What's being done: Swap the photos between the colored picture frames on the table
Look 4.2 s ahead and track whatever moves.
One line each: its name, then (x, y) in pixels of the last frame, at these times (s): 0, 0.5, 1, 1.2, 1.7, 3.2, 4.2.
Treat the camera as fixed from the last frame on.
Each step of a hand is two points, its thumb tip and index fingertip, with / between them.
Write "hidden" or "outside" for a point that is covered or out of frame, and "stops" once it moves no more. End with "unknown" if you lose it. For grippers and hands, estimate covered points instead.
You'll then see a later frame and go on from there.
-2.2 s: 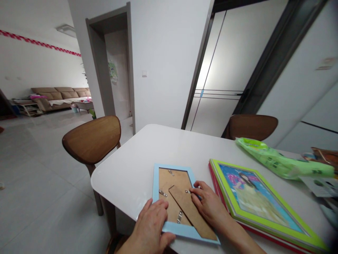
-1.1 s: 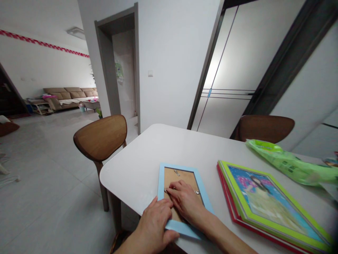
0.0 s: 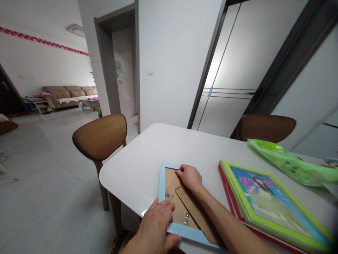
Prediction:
light blue picture frame: (184, 200) (180, 198) (216, 175) (264, 180) (280, 195) (161, 142) (170, 147)
brown backing board with stand: (183, 200) (181, 199) (224, 170) (233, 180) hidden hidden hidden
pink portrait photo: hidden hidden hidden (270, 177) (278, 193) hidden (170, 146)
left hand: (177, 241)/(177, 219) (188, 246)/(183, 221) (232, 212)/(218, 204) (277, 210)/(231, 171) (256, 218)/(250, 196) (188, 138)/(169, 111) unknown
right hand: (177, 170)/(179, 173) (180, 165)/(182, 171) (214, 190)/(197, 182) (279, 187)/(263, 175) (308, 200)/(299, 187) (193, 141)/(206, 113) (172, 157)/(173, 155)

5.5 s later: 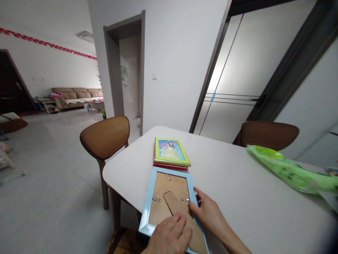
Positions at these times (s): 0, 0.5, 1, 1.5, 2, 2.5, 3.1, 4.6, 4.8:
light blue picture frame: (171, 205) (172, 205) (170, 204) (170, 204) (170, 203) (170, 201) (172, 204) (184, 206) (185, 206)
brown backing board with stand: (171, 204) (171, 201) (171, 201) (171, 201) (171, 201) (171, 201) (176, 198) (129, 187) (129, 187)
pink portrait photo: hidden hidden hidden hidden hidden hidden hidden (181, 193) (162, 187)
left hand: (189, 250)/(193, 231) (160, 208)/(159, 186) (153, 204)/(156, 185) (152, 208)/(156, 185) unknown
right hand: (191, 201)/(189, 188) (188, 197)/(183, 196) (158, 199)/(157, 201) (162, 196)/(159, 197) (170, 220)/(166, 213) (168, 178)/(166, 176) (182, 202)/(176, 192) (198, 189)/(203, 176) (201, 191)/(203, 181)

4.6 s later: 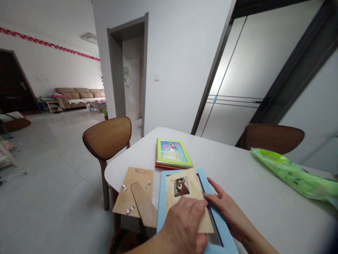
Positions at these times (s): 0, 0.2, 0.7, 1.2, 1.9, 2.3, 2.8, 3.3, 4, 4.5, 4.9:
light blue picture frame: (190, 210) (189, 209) (187, 205) (187, 206) (187, 206) (187, 206) (187, 206) (187, 206) (187, 206) (186, 201) (185, 202)
brown backing board with stand: (136, 192) (136, 192) (136, 192) (136, 192) (136, 192) (136, 192) (136, 192) (136, 190) (187, 203) (183, 201) (183, 201)
pink portrait photo: (185, 195) (166, 189) (157, 195) (157, 196) (185, 194) (191, 203) (187, 204) (188, 206) hidden hidden hidden
left hand: (202, 237)/(207, 203) (159, 199)/(162, 180) (143, 207)/(142, 195) (154, 226)/(163, 202) (167, 198)/(163, 182) (181, 245)/(181, 214) (178, 252)/(178, 215) (128, 213)/(135, 192) (188, 235)/(186, 216) (186, 252)/(179, 217) (179, 250)/(176, 224)
right hand: (203, 192)/(207, 178) (205, 194)/(207, 184) (205, 196)/(207, 189) (198, 195)/(197, 187) (198, 185)/(191, 178) (199, 191)/(193, 180) (195, 191)/(198, 183) (142, 213)/(141, 195) (205, 225)/(197, 211) (197, 197)/(193, 196) (197, 215)/(189, 203)

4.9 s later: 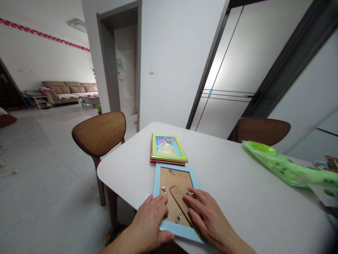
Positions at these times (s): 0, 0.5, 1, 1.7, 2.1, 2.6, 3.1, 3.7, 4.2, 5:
light blue picture frame: (178, 198) (177, 197) (176, 198) (175, 198) (180, 198) (233, 183) (245, 194) (241, 194) stops
pink portrait photo: hidden hidden hidden hidden hidden (231, 181) (244, 193) (241, 194) stops
lime green picture frame: (167, 146) (167, 146) (167, 146) (167, 146) (167, 146) (167, 146) (167, 146) (167, 146) (180, 180) (170, 204)
blue photo of woman in yellow dress: (167, 146) (167, 146) (167, 146) (167, 146) (167, 146) (167, 146) (167, 146) (167, 146) (182, 180) hidden
left hand: (173, 244)/(169, 218) (170, 244)/(167, 222) (170, 244)/(166, 223) (171, 244)/(168, 219) (184, 224)/(187, 222) (214, 194)/(201, 170) (219, 211)/(217, 199) (157, 159)/(157, 158) (173, 190)/(175, 176) (198, 242)/(206, 239)
right hand: (190, 209)/(183, 197) (182, 226)/(173, 213) (165, 202)/(160, 200) (172, 168)/(173, 172) (209, 181)/(203, 177) (244, 186)/(247, 182) (261, 191)/(259, 188) (168, 164)/(164, 158) (196, 167)/(194, 157) (193, 202)/(190, 186)

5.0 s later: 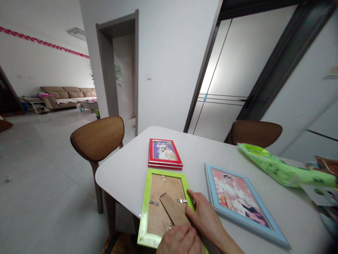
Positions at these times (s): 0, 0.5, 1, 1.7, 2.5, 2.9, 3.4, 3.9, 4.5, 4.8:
lime green picture frame: (168, 207) (168, 206) (168, 206) (168, 207) (171, 206) (172, 208) (177, 220) (177, 220) (180, 205) (180, 202)
brown backing board with stand: (168, 206) (168, 204) (168, 204) (168, 204) (168, 204) (170, 205) (165, 194) (165, 197) (124, 192) (119, 192)
left hand: (196, 246)/(204, 242) (153, 208)/(153, 188) (148, 210)/(153, 189) (147, 212)/(152, 189) (150, 214)/(153, 190) (152, 212)/(153, 189) (158, 190)/(161, 192) (157, 189)/(158, 187) (116, 185)/(116, 185) (137, 194)/(135, 178)
right hand: (191, 205)/(188, 189) (185, 197)/(180, 195) (154, 201)/(153, 203) (173, 235)/(165, 236) (166, 181)/(164, 182) (175, 212)/(172, 198) (175, 200)/(169, 188) (178, 198)/(176, 187) (199, 199)/(197, 182) (200, 194)/(201, 180)

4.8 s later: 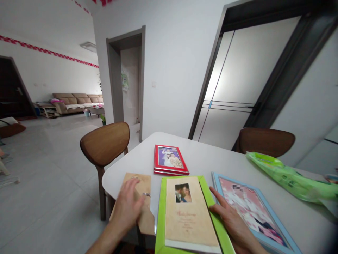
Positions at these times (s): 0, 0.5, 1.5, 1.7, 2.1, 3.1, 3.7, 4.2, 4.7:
blue photo of woman in yellow dress: (187, 210) (177, 189) (152, 204) (152, 203) (165, 187) (186, 210) (186, 212) hidden hidden
brown backing board with stand: (135, 198) (135, 198) (135, 198) (135, 198) (135, 198) (135, 198) (133, 194) (183, 206) (187, 209)
left hand: (144, 200)/(142, 184) (175, 221)/(180, 195) (143, 236)/(152, 210) (145, 236)/(158, 207) (158, 193)/(159, 182) (173, 242)/(176, 217) (120, 219)/(129, 198) (180, 246)/(180, 214) outside/(183, 222)
right hand: (210, 205)/(209, 189) (203, 196)/(207, 185) (174, 199)/(176, 186) (166, 196)/(171, 178) (178, 189)/(175, 183) (198, 199)/(195, 198) (139, 219)/(139, 200) (202, 237)/(195, 222) (203, 224)/(197, 214)

